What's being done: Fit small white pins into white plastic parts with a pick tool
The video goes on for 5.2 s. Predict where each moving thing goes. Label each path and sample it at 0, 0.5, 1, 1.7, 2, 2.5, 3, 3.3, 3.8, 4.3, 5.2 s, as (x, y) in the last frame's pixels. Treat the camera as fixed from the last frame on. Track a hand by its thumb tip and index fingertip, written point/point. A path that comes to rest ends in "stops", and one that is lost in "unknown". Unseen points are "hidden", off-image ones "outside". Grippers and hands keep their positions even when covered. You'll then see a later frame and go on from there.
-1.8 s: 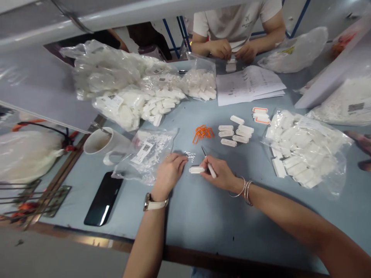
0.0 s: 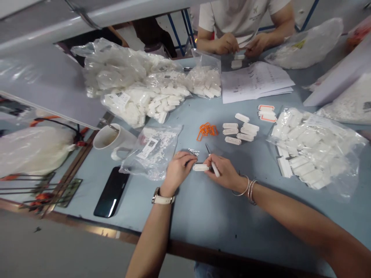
left hand: (195, 159)/(197, 160) (194, 164)/(193, 168) (198, 167)/(198, 169) (197, 165)/(196, 168) (197, 167)/(198, 168) (197, 166)/(198, 168) (198, 165)/(197, 165) (193, 159)/(193, 160) (193, 156)/(195, 158) (199, 166)/(201, 168) (200, 166)/(201, 168)

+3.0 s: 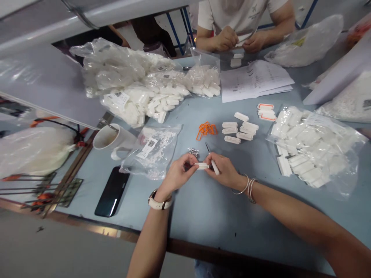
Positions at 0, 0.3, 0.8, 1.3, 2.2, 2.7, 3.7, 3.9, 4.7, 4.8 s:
left hand: (198, 165)/(197, 164) (193, 158)/(193, 159) (193, 156)/(195, 157) (199, 165)/(201, 167) (200, 165)/(201, 168) (202, 166)/(203, 162) (196, 162)/(196, 165) (200, 165)/(201, 168) (200, 164)/(200, 160) (192, 158)/(193, 156)

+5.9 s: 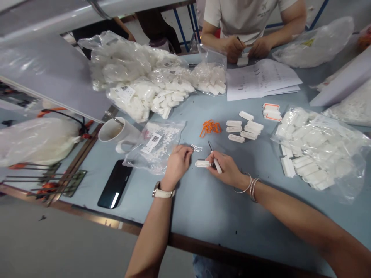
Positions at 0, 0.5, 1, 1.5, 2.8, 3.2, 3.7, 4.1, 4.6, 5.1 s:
left hand: (191, 152)/(193, 154) (205, 163)/(207, 165) (204, 163)/(207, 164) (204, 163)/(207, 164) (195, 154)/(195, 157) (205, 162)/(207, 164) (206, 163)/(208, 164) (207, 163)/(208, 163) (201, 157)/(201, 154) (196, 152)/(198, 152)

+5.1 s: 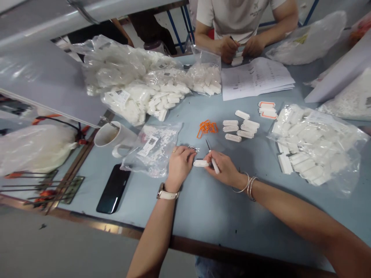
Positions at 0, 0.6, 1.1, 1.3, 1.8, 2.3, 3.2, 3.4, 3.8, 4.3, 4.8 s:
left hand: (194, 153)/(195, 152) (190, 152)/(190, 153) (202, 163)/(203, 163) (204, 163)/(205, 164) (205, 163)/(206, 165) (203, 165)/(201, 156) (189, 151)/(190, 152) (190, 151)/(192, 151) (190, 151)/(192, 153) (199, 161)/(202, 162) (204, 162)/(208, 163)

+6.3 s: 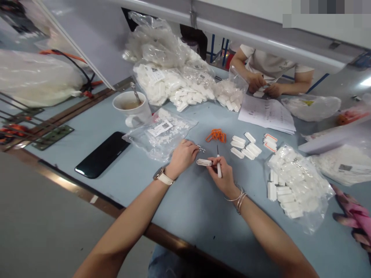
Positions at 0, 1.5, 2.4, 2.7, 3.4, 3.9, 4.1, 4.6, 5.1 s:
white-handled pick tool: (219, 166) (218, 170) (235, 163) (238, 160) (235, 162) (230, 163) (230, 164) (230, 164) (230, 160)
white oblong plastic part: (204, 162) (204, 163) (206, 161) (208, 162) (208, 163) (211, 162) stops
left hand: (199, 150)/(199, 153) (209, 165)/(211, 158) (208, 164)/(205, 160) (209, 168)/(208, 162) (208, 167)/(207, 163) (206, 165)/(205, 166) (206, 167)/(205, 169) (207, 169)/(206, 170) (207, 164)/(203, 166)
right hand: (209, 167)/(213, 166) (211, 168)/(212, 170) (230, 159)/(225, 156) (235, 158)/(228, 160) (226, 159)/(223, 162) (222, 161)/(218, 164) (221, 162)/(218, 165) (221, 162)/(218, 164) (221, 159)/(217, 163)

